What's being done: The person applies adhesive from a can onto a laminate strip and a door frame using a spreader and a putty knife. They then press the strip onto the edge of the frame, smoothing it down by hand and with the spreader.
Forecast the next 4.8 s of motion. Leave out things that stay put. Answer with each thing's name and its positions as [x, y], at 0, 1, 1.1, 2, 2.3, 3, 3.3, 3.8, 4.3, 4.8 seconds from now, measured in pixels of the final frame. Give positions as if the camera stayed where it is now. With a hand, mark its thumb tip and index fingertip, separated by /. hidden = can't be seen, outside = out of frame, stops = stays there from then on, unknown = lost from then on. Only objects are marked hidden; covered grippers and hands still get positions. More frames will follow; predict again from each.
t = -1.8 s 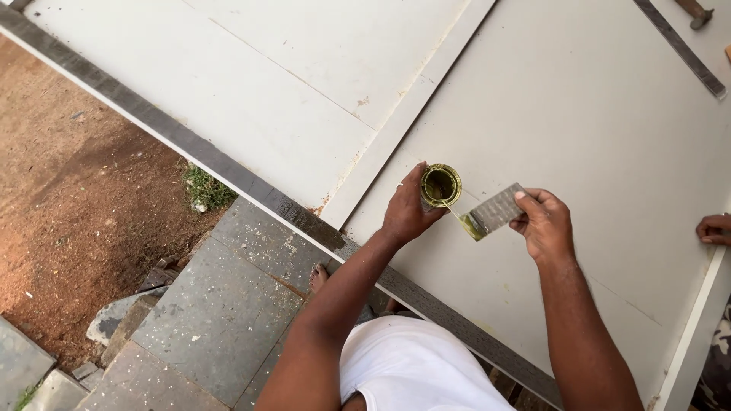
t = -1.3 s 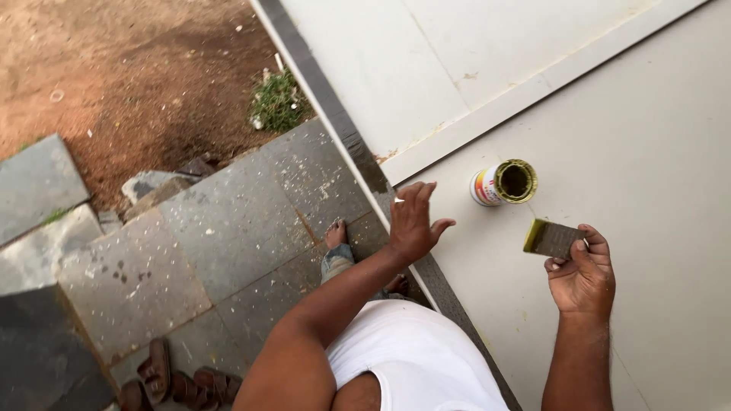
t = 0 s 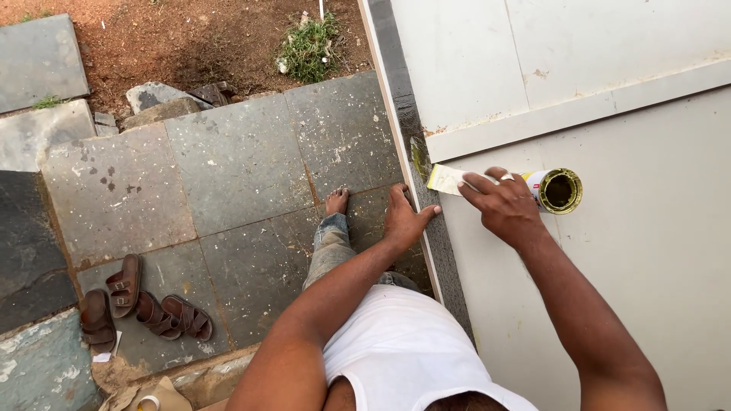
flat rectangular glue spreader: [451, 180] [462, 192] [467, 191] [448, 134] [448, 170] [454, 162] [476, 187] [454, 191] [464, 187] [454, 170]
long dark laminate strip: [425, 188] [430, 155] [432, 159] [436, 163] [428, 157] [431, 171] [431, 170] [433, 167] [438, 168] [440, 180]
left hand: [438, 210]/[402, 187] [433, 197]/[421, 190] [432, 191]/[425, 191] [403, 170]/[441, 167] [400, 171]/[442, 170] [397, 169]/[441, 168] [394, 169]/[438, 168] [395, 168]/[438, 167] [403, 172]/[448, 177] [402, 171]/[445, 172]
right hand: [481, 197]/[464, 190] [478, 207]/[473, 202] [484, 206]/[479, 202] [473, 142]/[456, 135] [466, 169]/[453, 167] [480, 170]/[462, 168] [507, 186]/[477, 181] [479, 198]/[461, 195] [492, 198]/[473, 189] [480, 180]/[462, 174]

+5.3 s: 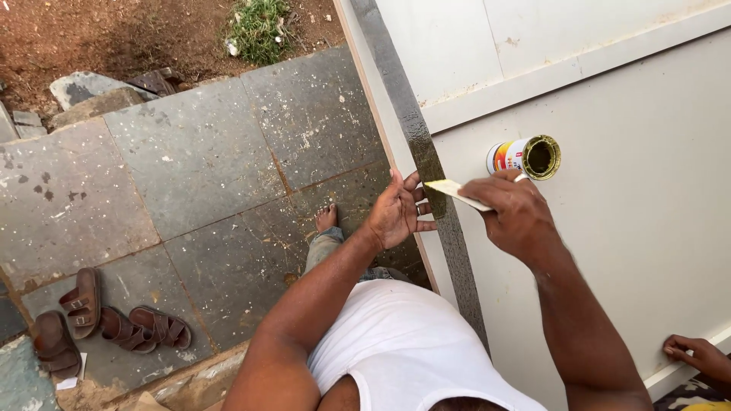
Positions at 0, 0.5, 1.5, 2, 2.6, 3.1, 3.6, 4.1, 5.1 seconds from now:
flat rectangular glue spreader: [456, 193] [445, 163] [456, 205] [446, 213] [453, 175] [494, 202] [429, 110] [459, 191] [416, 107]
long dark laminate strip: [427, 163] [424, 164] [425, 165] [424, 160] [424, 154] [416, 151] [423, 145] [425, 154] [428, 143]
left hand: [391, 165]/[432, 169] [387, 169]/[427, 170] [386, 170]/[425, 173] [384, 169]/[425, 172] [389, 174]/[429, 177] [389, 179]/[422, 186] [404, 181]/[428, 175] [394, 174]/[432, 179] [400, 173]/[430, 167]
right hand: [484, 204]/[463, 193] [471, 168]/[453, 167] [486, 214]/[465, 206] [471, 223]/[452, 218] [480, 188]/[459, 183] [504, 212]/[498, 203] [454, 115]/[437, 111] [483, 188]/[466, 187] [440, 110]/[424, 108]

